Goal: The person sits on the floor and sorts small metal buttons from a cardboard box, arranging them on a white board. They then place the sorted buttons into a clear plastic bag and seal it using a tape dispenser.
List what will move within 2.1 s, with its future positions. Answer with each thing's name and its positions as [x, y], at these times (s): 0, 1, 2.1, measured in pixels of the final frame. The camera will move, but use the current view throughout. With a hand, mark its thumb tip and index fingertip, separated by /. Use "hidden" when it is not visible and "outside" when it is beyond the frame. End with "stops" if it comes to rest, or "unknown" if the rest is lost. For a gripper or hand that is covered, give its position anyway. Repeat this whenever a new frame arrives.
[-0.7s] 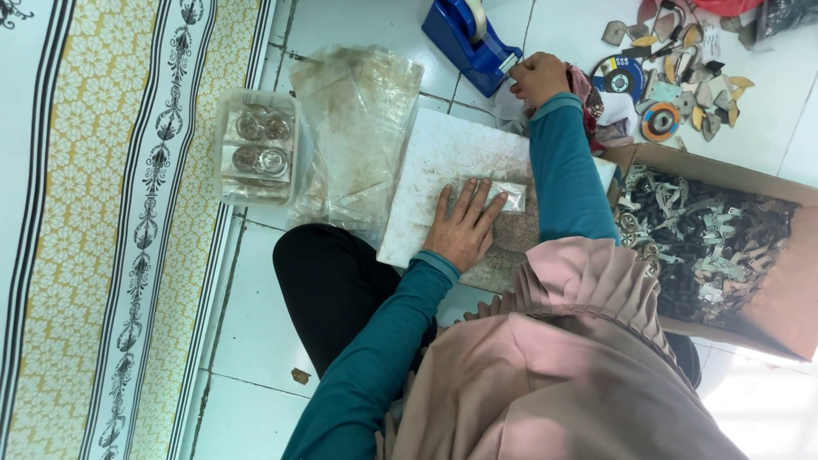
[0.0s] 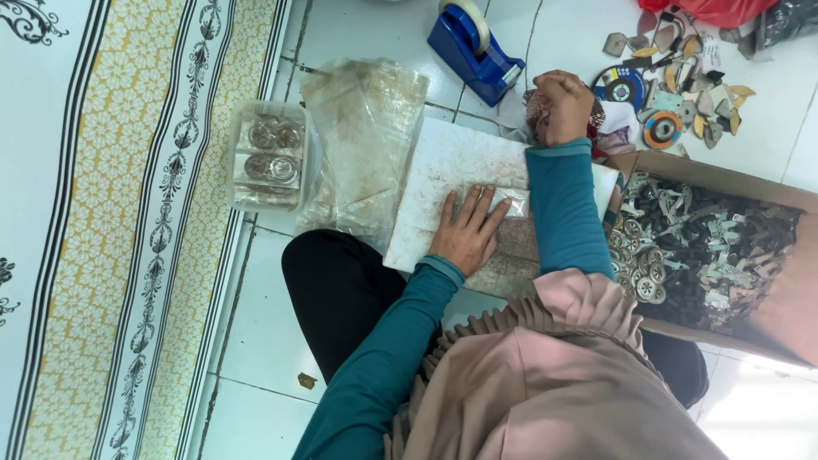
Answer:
strip of clear tape: [532, 87] [500, 190] hidden
right hand: [540, 78]/[538, 78] [500, 198]/[500, 190] [495, 188]/[523, 167]

